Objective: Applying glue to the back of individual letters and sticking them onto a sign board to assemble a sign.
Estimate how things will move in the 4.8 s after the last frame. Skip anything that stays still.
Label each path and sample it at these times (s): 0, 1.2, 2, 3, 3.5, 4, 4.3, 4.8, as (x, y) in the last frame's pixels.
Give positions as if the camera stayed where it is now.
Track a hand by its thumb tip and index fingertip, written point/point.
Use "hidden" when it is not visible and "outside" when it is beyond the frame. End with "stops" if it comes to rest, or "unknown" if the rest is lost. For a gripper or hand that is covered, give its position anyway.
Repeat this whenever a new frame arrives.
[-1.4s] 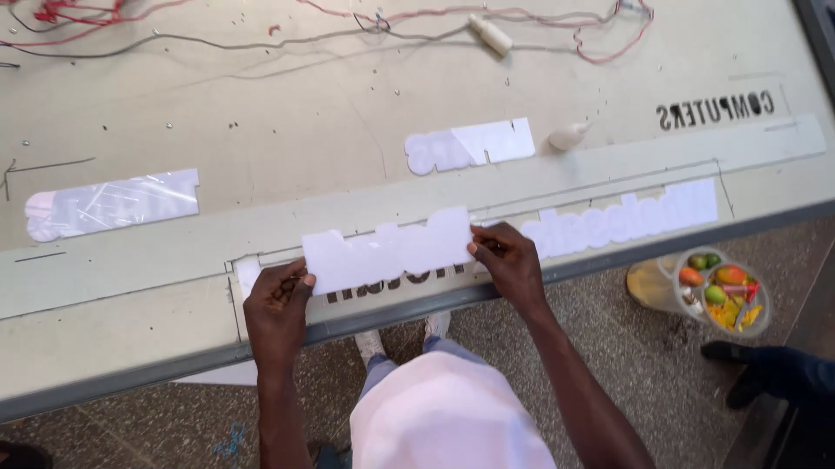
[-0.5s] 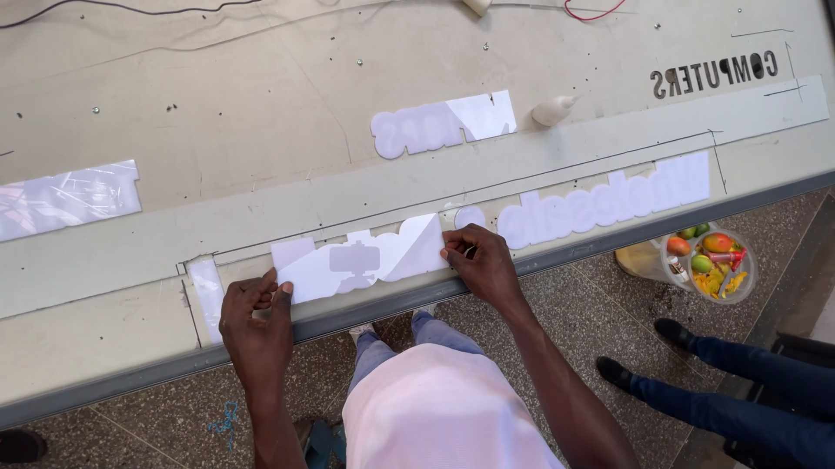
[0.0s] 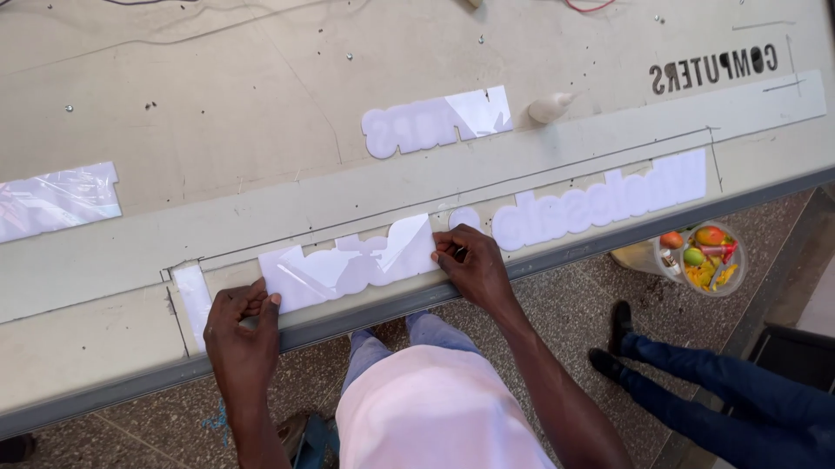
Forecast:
left hand: (272, 298)/(264, 279) (252, 286)/(249, 273) (275, 303)/(262, 283) stops
right hand: (434, 256)/(432, 239) (432, 236)/(431, 211) (440, 253)/(439, 223) (437, 260)/(433, 239) stops

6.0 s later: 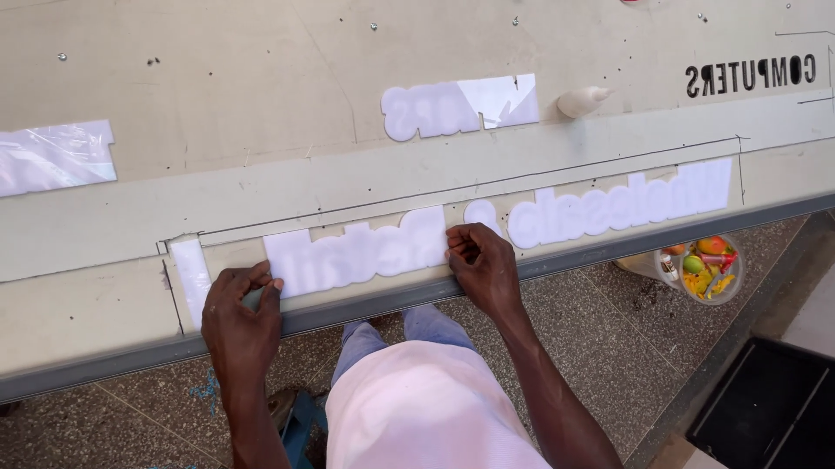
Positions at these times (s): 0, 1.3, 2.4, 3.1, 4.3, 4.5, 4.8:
left hand: (274, 283)/(269, 268) (274, 286)/(270, 266) (273, 288)/(267, 270) (273, 286)/(268, 269) (275, 284)/(267, 265) (276, 286)/(256, 246) (277, 287)/(275, 245)

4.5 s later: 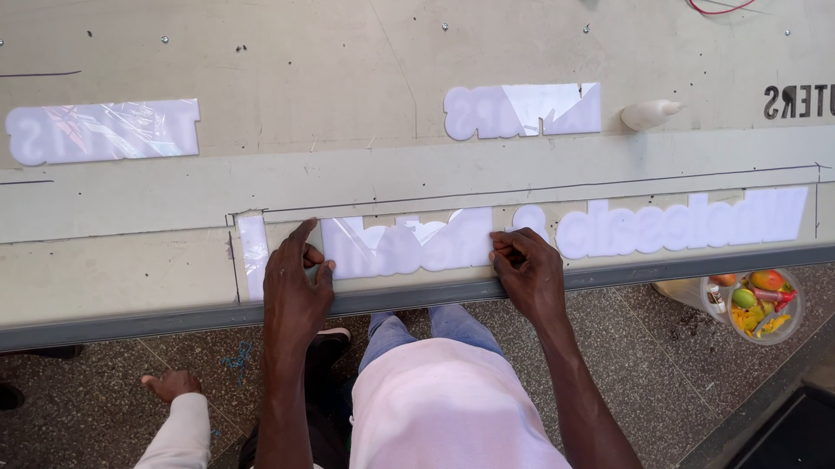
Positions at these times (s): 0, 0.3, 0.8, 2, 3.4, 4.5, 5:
small white spray bottle: outside outside outside hidden outside (582, 287) (586, 294)
left hand: (327, 265)/(313, 225) (326, 266)/(329, 226) (322, 273)/(332, 226) (338, 263)/(353, 229) (414, 190)/(410, 174) (407, 289)/(414, 273) (387, 274)/(392, 261)
right hand: (494, 253)/(492, 235) (495, 254)/(491, 236) (493, 253)/(490, 241) (509, 241)/(491, 211) (552, 28)/outside (607, 267)/(575, 274) (635, 270)/(570, 291)

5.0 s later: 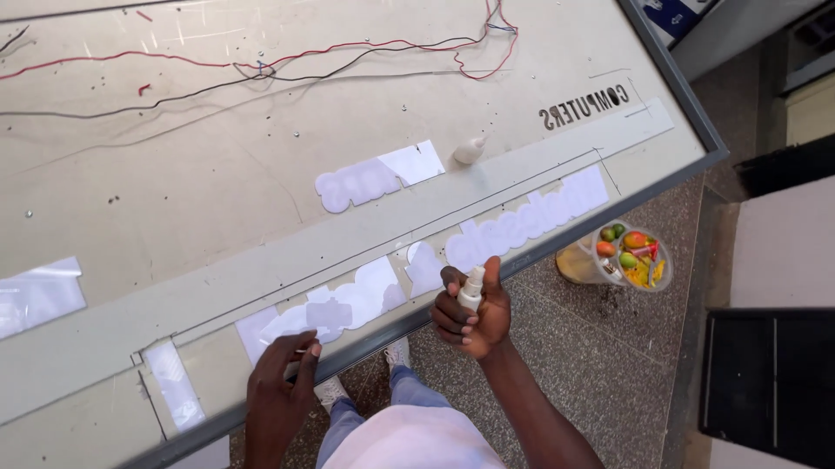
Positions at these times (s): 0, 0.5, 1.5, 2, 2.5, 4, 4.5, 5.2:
small white spray bottle: (471, 292) (427, 312) (350, 347) (372, 314) (392, 284) hidden hidden (369, 307)
left hand: (316, 348)/(317, 335) (293, 335)/(287, 323) (206, 413)/(208, 394) (234, 401)/(222, 385) (306, 393)/(286, 334) (305, 352)/(326, 313) (298, 358)/(325, 314) (355, 296)/(351, 263)
right hand: (495, 261)/(457, 294) (440, 254)/(452, 273) (326, 356)/(354, 349) (283, 306)/(316, 328) (373, 297)/(380, 288) (367, 333)/(345, 297) (361, 335)/(344, 296) (377, 310)/(360, 300)

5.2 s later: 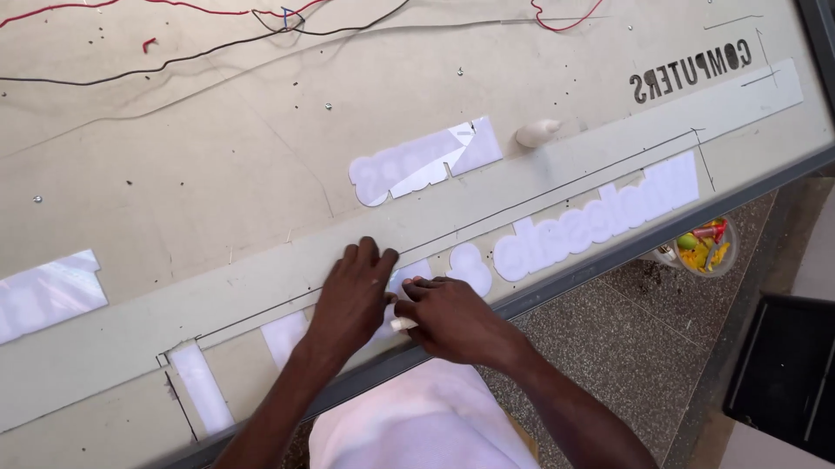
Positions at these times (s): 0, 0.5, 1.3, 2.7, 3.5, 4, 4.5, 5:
small white spray bottle: (404, 323) (427, 312) hidden (419, 319) (417, 326) (399, 335) (414, 324) (400, 353)
left hand: (390, 302)/(387, 265) (399, 300)/(386, 255) (391, 301)/(382, 260) (387, 390)/(325, 337) (327, 384)/(356, 334) (326, 384)/(350, 337) (336, 380)/(347, 339) (337, 381)/(353, 337)
right hand: (413, 328)/(395, 313) (431, 313)/(422, 297) (447, 244)/(462, 279) (426, 325)/(407, 305) (421, 330)/(400, 314) (394, 336)/(422, 343) (401, 330)/(402, 324) (389, 359)/(387, 345)

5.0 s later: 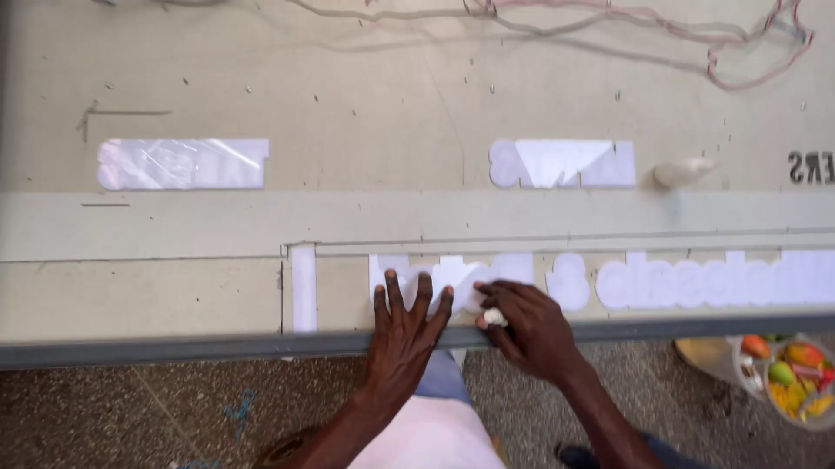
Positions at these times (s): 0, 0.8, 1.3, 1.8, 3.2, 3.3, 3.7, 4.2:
small white spray bottle: (494, 317) (471, 300) (470, 295) (492, 299) (609, 298) (589, 312) (534, 292) (520, 293)
left hand: (413, 329)/(450, 289) (432, 321)/(451, 277) (455, 289)/(452, 270) (447, 327)/(447, 282) (559, 289)/(560, 261) (560, 315)/(546, 279) (510, 310)/(517, 278) (493, 319)/(508, 292)
right hand: (482, 318)/(483, 305) (467, 312)/(478, 301) (471, 310)/(479, 299) (486, 311)/(488, 300) (613, 304)/(594, 287) (597, 311)/(578, 297) (545, 301)/(530, 279) (517, 303)/(512, 275)

